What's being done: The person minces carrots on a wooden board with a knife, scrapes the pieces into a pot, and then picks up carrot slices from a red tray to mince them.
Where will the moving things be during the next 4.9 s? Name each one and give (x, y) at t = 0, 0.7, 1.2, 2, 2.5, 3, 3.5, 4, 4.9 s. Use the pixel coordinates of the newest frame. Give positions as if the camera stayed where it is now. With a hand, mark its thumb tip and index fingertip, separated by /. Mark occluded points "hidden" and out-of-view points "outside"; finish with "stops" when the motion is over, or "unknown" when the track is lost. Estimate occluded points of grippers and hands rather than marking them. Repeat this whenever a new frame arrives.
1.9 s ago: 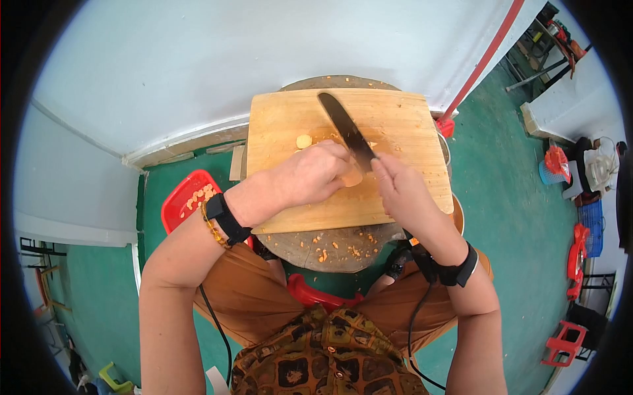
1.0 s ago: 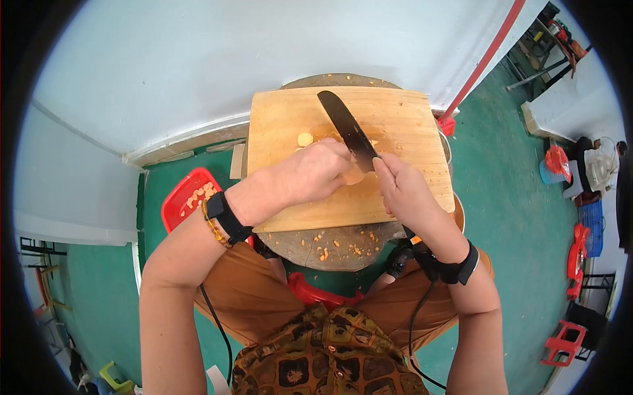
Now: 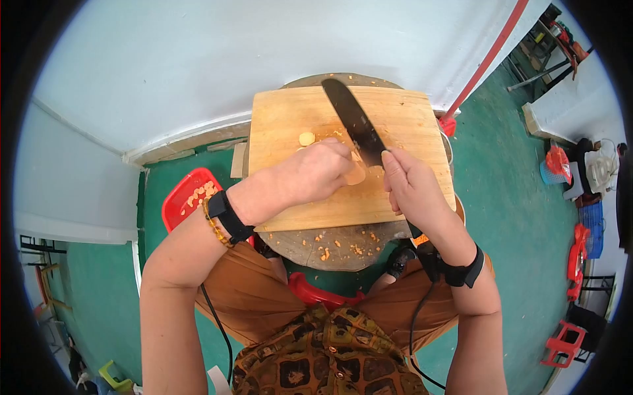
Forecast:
left hand: (341, 181)/(349, 169) (345, 178)/(351, 166) (351, 177)/(354, 168) stops
right hand: (385, 158)/(381, 172) (387, 161)/(384, 172) (383, 166)/(379, 170) (388, 165)/(383, 172) (391, 168)/(386, 172) (387, 171)/(383, 180) (392, 166)/(386, 174) (385, 170)/(382, 177) (383, 168)/(382, 180)

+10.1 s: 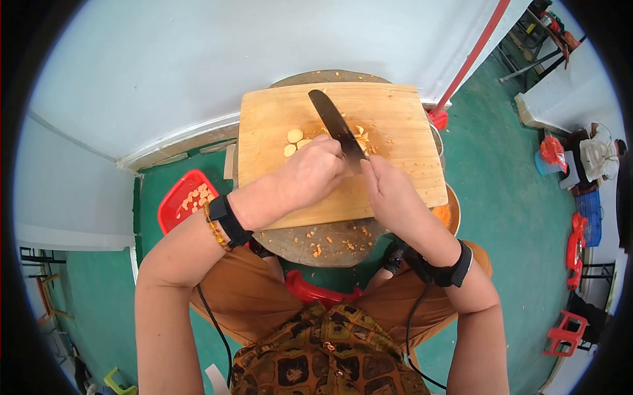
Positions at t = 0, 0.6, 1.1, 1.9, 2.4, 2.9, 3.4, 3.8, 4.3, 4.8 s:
black kitchen knife: (342, 134) (343, 135) (347, 137) (345, 131) (350, 141) (344, 147) (348, 148) (339, 143) (330, 136) (375, 137)
stack of carrot slices: (346, 170) hidden hidden hidden hidden hidden hidden hidden hidden (318, 163)
left hand: (340, 175)/(339, 171) (340, 172)/(338, 170) (338, 172)/(337, 171) (340, 173)/(339, 172) (339, 171)/(338, 170) (338, 170)/(334, 168) (334, 172)/(335, 171) (332, 168)/(328, 168) (332, 170)/(328, 168) (331, 149)/(332, 142)
right hand: (364, 163)/(368, 175) (370, 167)/(372, 181) (370, 173)/(370, 182) (364, 162)/(366, 177) (367, 178)/(370, 194) (362, 180)/(368, 195) (368, 184)/(370, 200) (356, 176)/(364, 191) (339, 173)/(349, 182) (389, 162)/(388, 181)

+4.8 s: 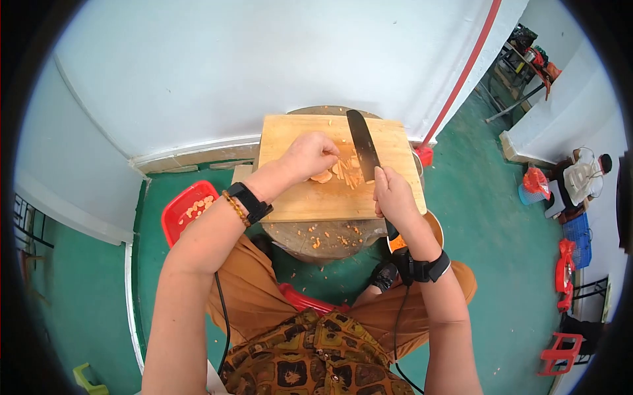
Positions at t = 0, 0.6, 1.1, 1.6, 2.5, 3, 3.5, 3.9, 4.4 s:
black kitchen knife: (367, 151) (361, 154) (378, 152) (362, 149) (355, 146) (348, 148) (342, 156) (341, 155) (346, 154)
pile of cut carrot strips: (348, 173) (348, 173) (348, 173) (348, 173) (348, 173) (349, 172) (354, 163) (354, 161) (352, 176)
left hand: (334, 159)/(335, 155) (343, 207)/(342, 198) (343, 192)/(343, 182) (349, 169)/(348, 166) (337, 153)/(339, 150) (335, 133)/(336, 128) (341, 96)/(339, 77) (337, 92)/(335, 77) (344, 112)/(343, 107)
right hand: (377, 169)/(376, 185) (366, 166)/(369, 185) (389, 166)/(387, 185) (376, 164)/(376, 179) (368, 160)/(371, 177) (362, 160)/(366, 176) (357, 167)/(361, 182) (357, 167)/(360, 180) (361, 166)/(366, 180)

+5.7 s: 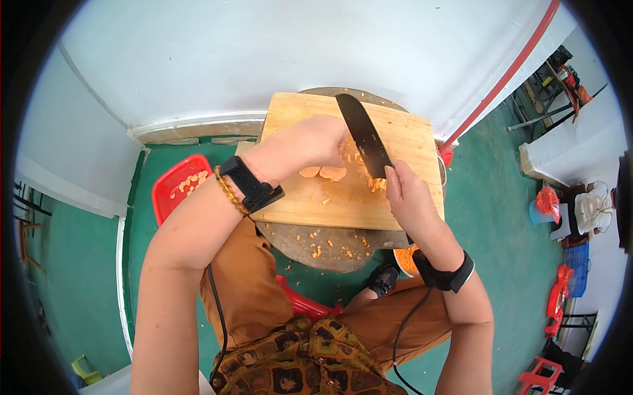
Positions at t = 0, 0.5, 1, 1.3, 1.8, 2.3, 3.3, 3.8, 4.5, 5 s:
black kitchen knife: (368, 141) (360, 132) (353, 133) (349, 140) (373, 128) (361, 138) (359, 132) (354, 140) (361, 125) (352, 140)
stack of carrot slices: (333, 172) (333, 172) (333, 172) (333, 172) (333, 172) (333, 172) (337, 174) (347, 172) (355, 175) hidden
left hand: (337, 165)/(330, 155) (322, 196)/(323, 186) (324, 196)/(325, 189) (333, 185)/(330, 182) (353, 164)/(350, 162) (335, 150)/(333, 149) (334, 176)/(329, 165) (338, 179)/(335, 166) (346, 177)/(341, 173) (349, 176)/(344, 171)
right hand: (387, 170)/(388, 171) (381, 161)/(383, 163) (374, 160)/(378, 162) (368, 170)/(375, 175) (390, 158)/(390, 167) (380, 163)/(386, 171) (379, 159)/(385, 167) (375, 164)/(382, 171) (379, 157)/(384, 165) (372, 165)/(380, 171)

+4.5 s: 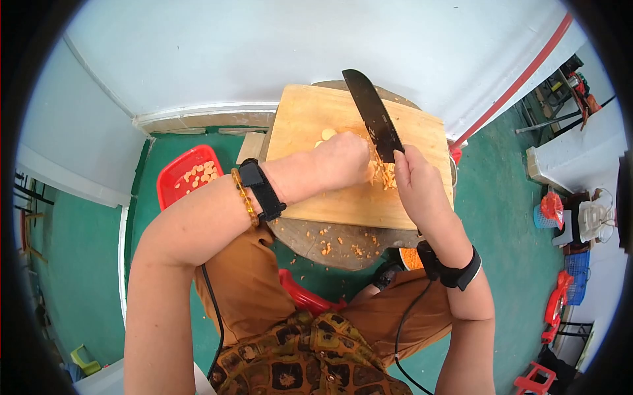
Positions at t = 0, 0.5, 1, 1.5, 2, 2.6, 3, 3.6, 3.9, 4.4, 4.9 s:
black kitchen knife: (378, 122) (367, 137) (378, 122) (369, 138) (375, 133) (365, 139) (367, 136) (369, 141) (370, 140) (368, 140) (383, 135)
right hand: (395, 156)/(399, 164) (387, 163)/(394, 170) (394, 157)/(400, 165) (388, 163)/(395, 172) (393, 160)/(398, 170) (384, 166)/(392, 176) (388, 164)/(395, 173) (388, 168)/(395, 178) (386, 167)/(394, 176) (386, 167)/(392, 178) (399, 162)/(400, 174)

